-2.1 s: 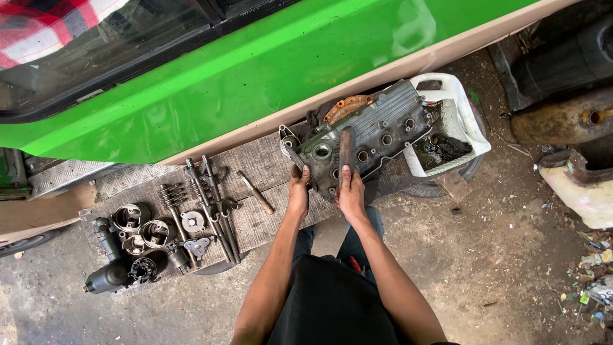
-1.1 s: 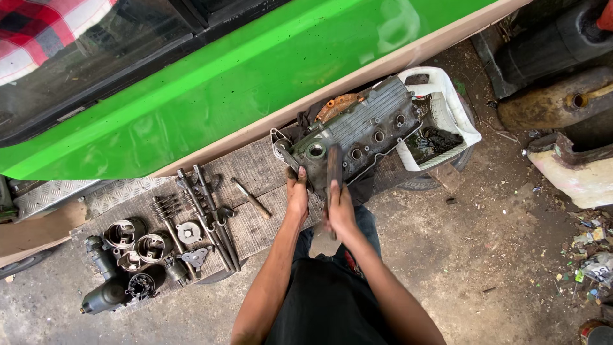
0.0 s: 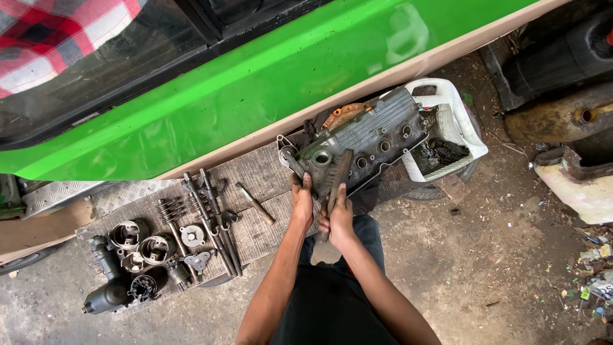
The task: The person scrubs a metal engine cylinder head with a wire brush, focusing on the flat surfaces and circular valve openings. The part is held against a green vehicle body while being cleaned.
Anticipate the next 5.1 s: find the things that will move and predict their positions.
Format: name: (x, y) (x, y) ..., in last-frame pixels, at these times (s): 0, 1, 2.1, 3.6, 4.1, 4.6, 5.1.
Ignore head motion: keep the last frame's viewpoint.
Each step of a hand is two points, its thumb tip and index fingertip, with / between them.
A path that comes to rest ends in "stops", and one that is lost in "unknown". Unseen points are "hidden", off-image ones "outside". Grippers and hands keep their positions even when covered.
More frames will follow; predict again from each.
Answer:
wooden-handled wire brush: (339, 185) (345, 166) (341, 160) (328, 191) (326, 186) (326, 187) (339, 190)
left hand: (307, 176)/(297, 173) (306, 177)/(303, 172) (304, 171)/(301, 164) (292, 186)/(307, 175) (286, 187)/(303, 174) (282, 186)/(304, 173) (300, 184)/(299, 171)
right hand: (347, 174)/(331, 190) (348, 172)/(336, 192) (343, 170)/(334, 193) (331, 201)/(342, 184) (333, 201)/(342, 184) (332, 199)/(341, 181) (334, 196)/(350, 183)

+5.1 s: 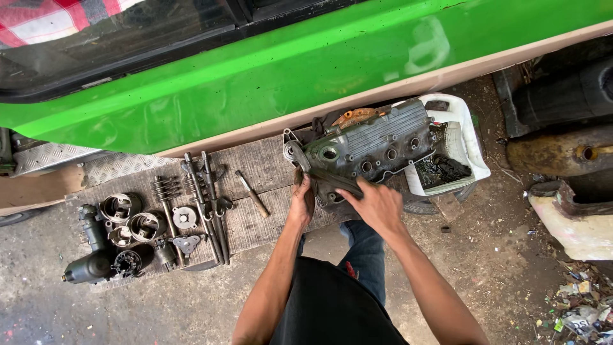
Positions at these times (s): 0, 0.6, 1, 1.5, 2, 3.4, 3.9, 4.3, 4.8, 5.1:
wooden-handled wire brush: (347, 186) (366, 183) (369, 173) (360, 172) (338, 183) (354, 161) (356, 160) (355, 161) (329, 166) (338, 188)
left hand: (307, 175)/(306, 162) (323, 181)/(302, 166) (331, 184)/(307, 165) (304, 174)/(306, 164) (292, 176)/(302, 175) (309, 170)/(305, 168) (311, 170)/(309, 167) (312, 170)/(312, 170) (310, 170)/(309, 161) (310, 170)/(307, 158)
right hand: (341, 191)/(358, 180) (354, 193)/(365, 184) (353, 185)/(365, 164) (356, 184)/(364, 160) (351, 191)/(355, 164) (353, 173)/(346, 188) (357, 170)/(347, 184) (351, 171)/(350, 180) (330, 183)/(343, 177) (336, 195)/(352, 182)

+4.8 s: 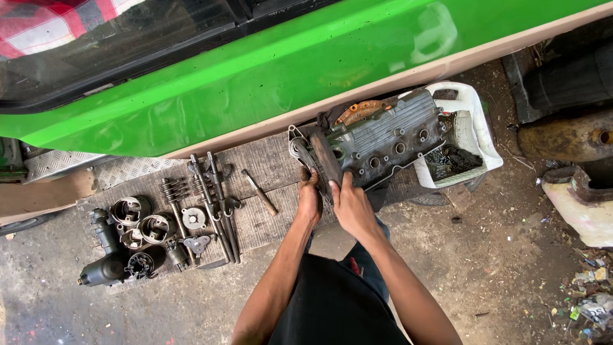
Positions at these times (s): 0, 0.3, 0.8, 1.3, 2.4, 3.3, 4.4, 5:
wooden-handled wire brush: (331, 168) (342, 190) (330, 180) (333, 165) (345, 193) (350, 196) (335, 178) (342, 184)
left hand: (313, 172)/(311, 163) (312, 172)/(309, 160) (301, 172)/(315, 165) (319, 180)/(310, 166) (318, 176)/(305, 162) (321, 185)/(310, 168) stops
right hand: (333, 185)/(346, 178) (340, 197)/(355, 183) (331, 194)/(343, 189) (335, 185)/(351, 172) (335, 193)/(348, 178) (351, 202)/(362, 182) (346, 193)/(355, 178) (349, 198)/(359, 184)

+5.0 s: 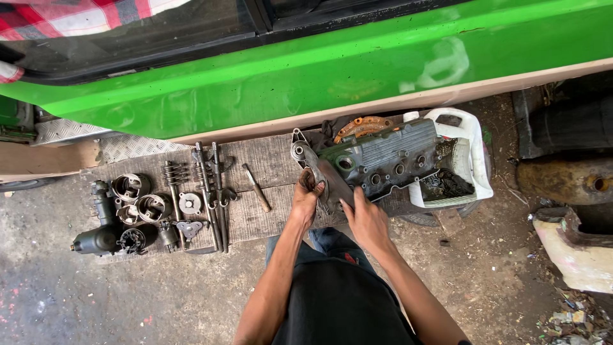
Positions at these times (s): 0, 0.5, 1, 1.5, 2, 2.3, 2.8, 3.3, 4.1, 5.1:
wooden-handled wire brush: (341, 188) (343, 188) (340, 190) (349, 198) (341, 184) (347, 194) (358, 205) (377, 190) (347, 206) (360, 186)
grey metal cylinder head cover: (378, 160) (380, 159) (376, 156) (377, 157) (378, 158) (377, 155) (378, 157) (379, 154) (379, 155) (382, 144)
left hand: (323, 184)/(315, 166) (324, 183)/(311, 164) (322, 184)/(313, 165) (322, 184)/(310, 167) (323, 185)/(311, 167) (324, 185)/(312, 167) (323, 182)/(313, 165) (329, 181)/(310, 163) (330, 182)/(313, 161) (333, 179)/(329, 162)
right hand: (345, 203)/(357, 191) (342, 207)/(354, 193) (339, 199)/(356, 188) (341, 205)/(358, 196) (337, 199)/(346, 195) (336, 201)/(342, 190) (356, 221)/(364, 216) (373, 202)/(374, 203) (345, 200)/(345, 203) (346, 200)/(344, 207)

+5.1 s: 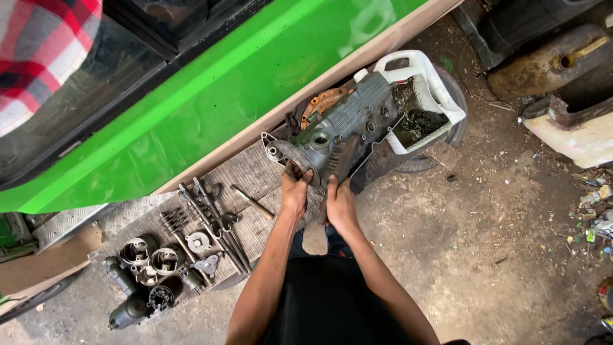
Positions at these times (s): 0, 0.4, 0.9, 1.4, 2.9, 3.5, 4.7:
wooden-handled wire brush: (339, 172) (328, 192) (335, 175) (332, 185) (327, 201) (327, 191) (323, 214)
right hand: (330, 190)/(333, 197) (325, 189)/(329, 194) (322, 192)/(329, 198) (320, 195)/(325, 203) (330, 207)/(323, 201) (331, 207)/(316, 217) (324, 213)/(319, 226)

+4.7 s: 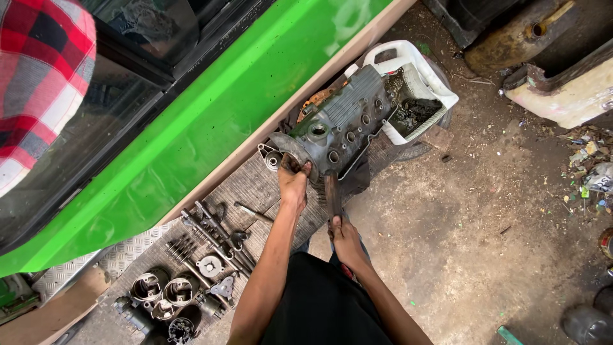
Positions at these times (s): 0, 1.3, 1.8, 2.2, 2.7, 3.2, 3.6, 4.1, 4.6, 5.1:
wooden-handled wire brush: (333, 208) (340, 195) (333, 206) (341, 194) (346, 193) (345, 204) (350, 192) (336, 214) (337, 209) (388, 209)
grey metal cylinder head cover: (340, 119) (345, 121) (343, 122) (345, 119) (344, 121) (351, 124) (348, 118) (347, 123) (344, 122) (341, 133)
left hand: (311, 163)/(303, 152) (326, 160)/(317, 149) (322, 157)/(312, 150) (326, 156)/(315, 154) (330, 160)/(323, 155) (334, 162)/(326, 159) (333, 160)/(325, 158) (332, 153)/(327, 149) (322, 155)/(313, 157) (321, 158)/(309, 162)
right hand: (335, 206)/(332, 221) (337, 209)/(321, 219) (335, 205)/(319, 215) (333, 206)/(322, 216) (339, 206)/(332, 211) (335, 205)/(331, 210) (332, 210)/(325, 216) (331, 213)/(326, 216) (326, 222)/(324, 222) (365, 212)/(360, 217)

